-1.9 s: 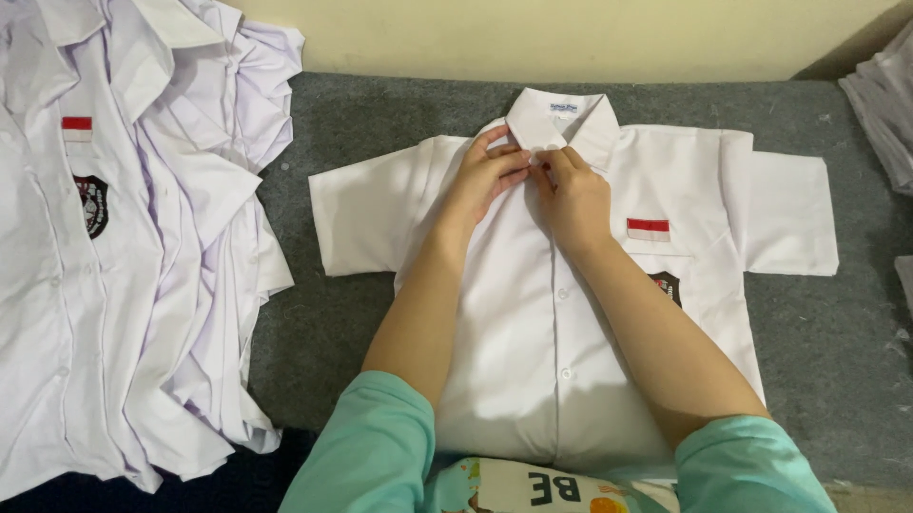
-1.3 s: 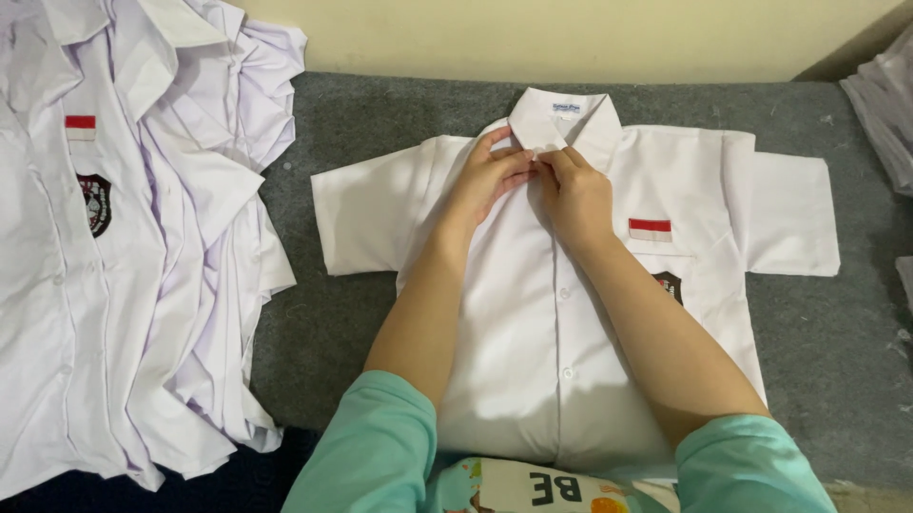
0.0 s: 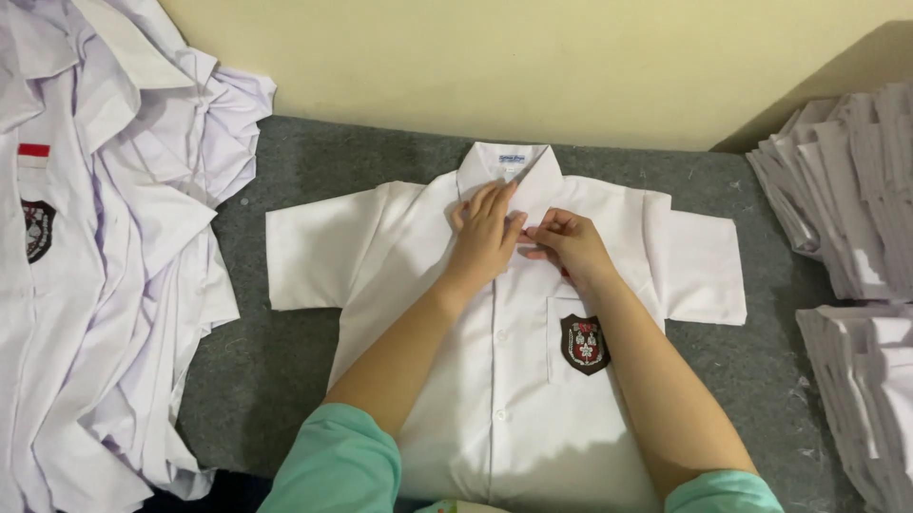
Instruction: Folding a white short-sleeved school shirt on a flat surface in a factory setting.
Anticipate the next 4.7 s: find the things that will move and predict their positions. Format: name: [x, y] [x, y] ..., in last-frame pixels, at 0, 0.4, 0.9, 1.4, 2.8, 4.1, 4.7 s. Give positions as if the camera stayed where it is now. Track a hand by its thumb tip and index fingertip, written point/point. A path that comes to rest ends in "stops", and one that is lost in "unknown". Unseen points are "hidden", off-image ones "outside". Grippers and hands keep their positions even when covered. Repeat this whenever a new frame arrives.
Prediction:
left hand: [524, 217]/[514, 185] [510, 205]/[504, 207] [507, 203]/[508, 207] [509, 204]/[507, 207] [512, 211]/[512, 193] [437, 183]/[411, 170] [289, 215]/[308, 200]
right hand: [526, 231]/[532, 232] [522, 237]/[524, 234] [522, 233]/[526, 233] [524, 233]/[527, 238] [522, 232]/[530, 239] [622, 201]/[649, 190] [784, 235]/[779, 222]

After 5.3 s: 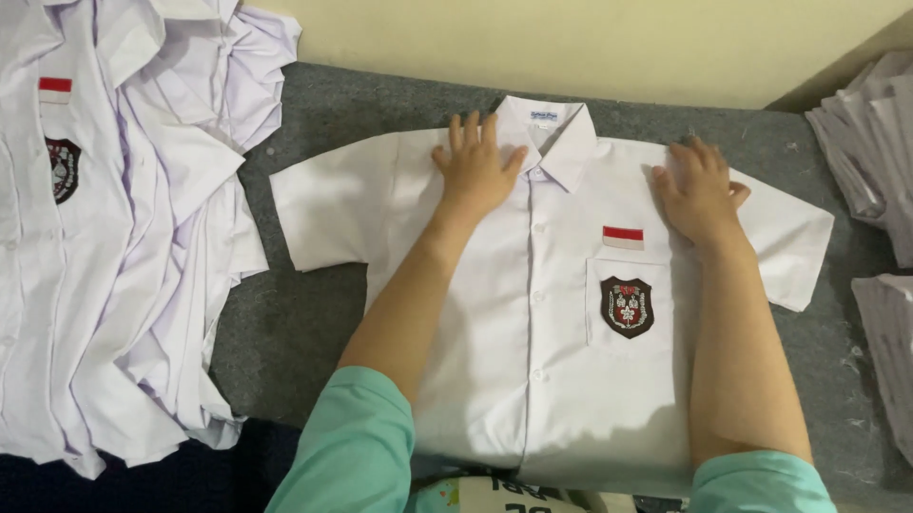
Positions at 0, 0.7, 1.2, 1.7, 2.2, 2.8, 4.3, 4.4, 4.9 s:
left hand: [523, 148]/[492, 117] [492, 150]/[475, 124] [389, 239]/[350, 196] [314, 263]/[303, 261] [291, 249]/[288, 258] [302, 269]/[271, 240] [504, 200]/[495, 166] [497, 193]/[482, 159] [464, 179]/[444, 149]
right hand: [660, 168]/[671, 146] [759, 176]/[783, 160] [744, 188]/[768, 168] [789, 293]/[808, 304] [819, 285]/[822, 295] [793, 296]/[837, 291] [564, 207]/[577, 182] [582, 198]/[592, 172] [723, 207]/[740, 184]

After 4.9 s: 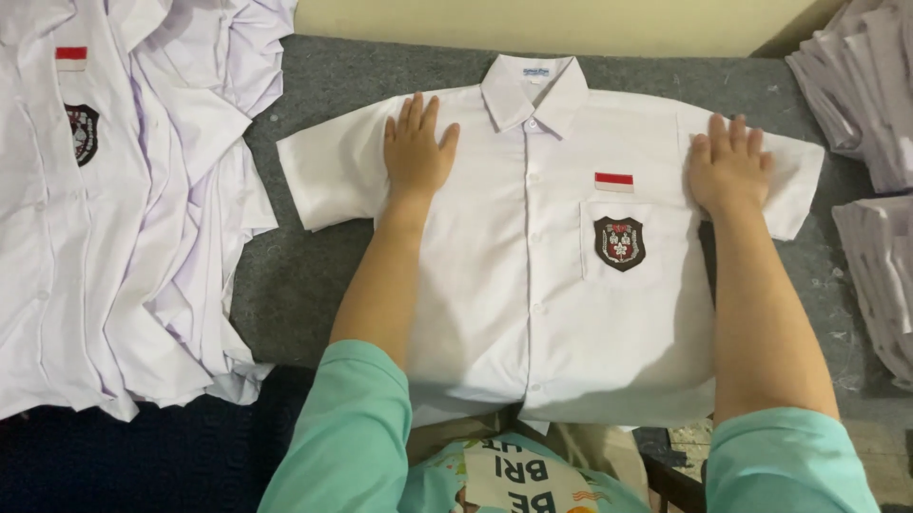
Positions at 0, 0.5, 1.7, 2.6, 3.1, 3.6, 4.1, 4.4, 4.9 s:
left hand: [455, 127]/[435, 100] [304, 151]/[289, 125] [463, 117]/[440, 92] [576, 154]/[561, 111] [581, 183]/[558, 134] [497, 99]/[489, 72] [479, 96]/[477, 84] [487, 81]/[481, 83] [485, 68]/[493, 75]
right hand: [704, 134]/[720, 114] [774, 159]/[802, 144] [642, 121]/[660, 103] [542, 84]/[558, 66] [546, 70]/[565, 53] [525, 77]/[539, 39] [573, 59]/[576, 57] [598, 90]/[594, 92] [595, 86]/[590, 90]

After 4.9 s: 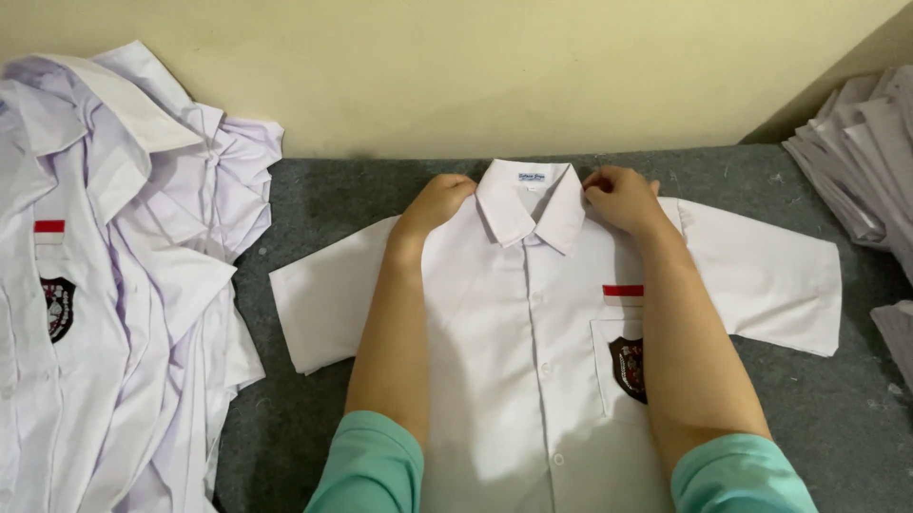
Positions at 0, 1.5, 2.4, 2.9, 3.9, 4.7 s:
left hand: [476, 187]/[484, 189] [476, 178]/[476, 194] [473, 184]/[478, 186] [473, 186]/[478, 190] [458, 194]/[458, 194] [431, 196]/[434, 196]
right hand: [591, 191]/[585, 193] [590, 182]/[581, 181] [595, 183]/[586, 186] [586, 180]/[589, 187] [591, 172]/[603, 182] [602, 185]/[611, 192]

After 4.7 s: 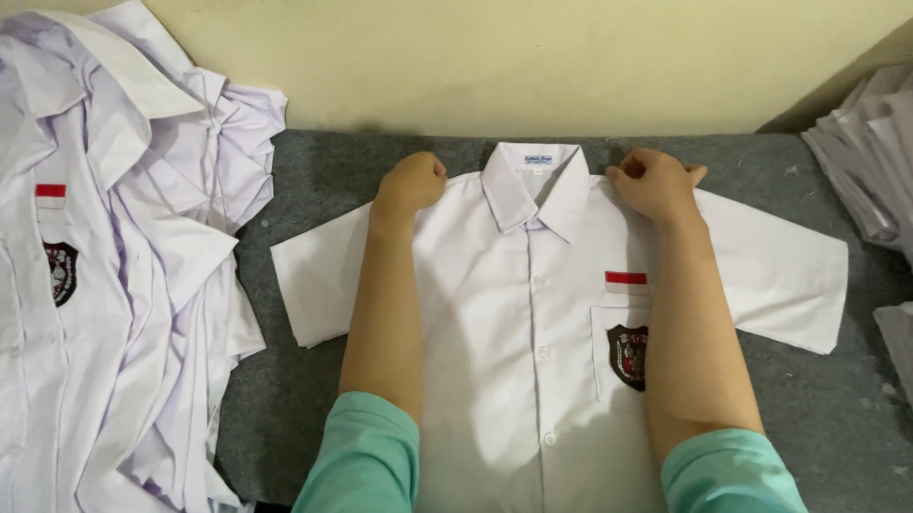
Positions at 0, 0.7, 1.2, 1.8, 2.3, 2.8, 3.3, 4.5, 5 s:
white short-sleeved school shirt: [541, 349] [539, 351] [538, 352] [537, 349] [541, 345] [545, 349] [546, 360] [533, 342] [517, 376]
left hand: [438, 176]/[440, 176] [447, 177]/[439, 186] [443, 178]/[444, 180] [426, 181]/[427, 187] [507, 216]/[496, 197] [503, 384]/[483, 324] outside/[535, 509] [383, 216]/[369, 217] [250, 319]/[236, 310]
right hand: [613, 172]/[622, 179] [633, 168]/[634, 173] [623, 175]/[621, 165] [629, 181]/[627, 182] [645, 159]/[645, 163] [551, 341]/[554, 292] outside/[556, 473] [749, 489]/[765, 494] [748, 387]/[768, 390]

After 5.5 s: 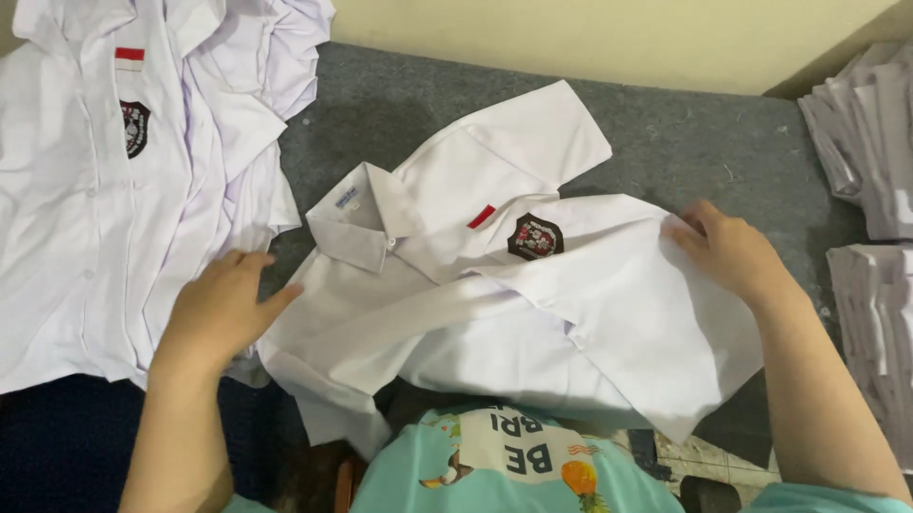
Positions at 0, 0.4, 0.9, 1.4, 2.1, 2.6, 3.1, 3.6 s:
white short-sleeved school shirt: [506, 292] [511, 291] [540, 251] [530, 184] [524, 211] [532, 241] [554, 246] [550, 249]
left hand: [299, 286]/[270, 261] [477, 144]/[452, 107] [419, 22]/[395, 2] [366, 141]/[326, 92] [322, 287]/[308, 288] [327, 237]/[305, 225] [465, 57]/[419, 48] [439, 25]/[411, 25]
right hand: [672, 227]/[685, 229] [749, 327]/[751, 333] [798, 181]/[821, 191] [705, 192]/[720, 169] [761, 336]/[772, 362] [776, 323]/[790, 336] [751, 157]/[779, 160] [757, 136]/[758, 147]

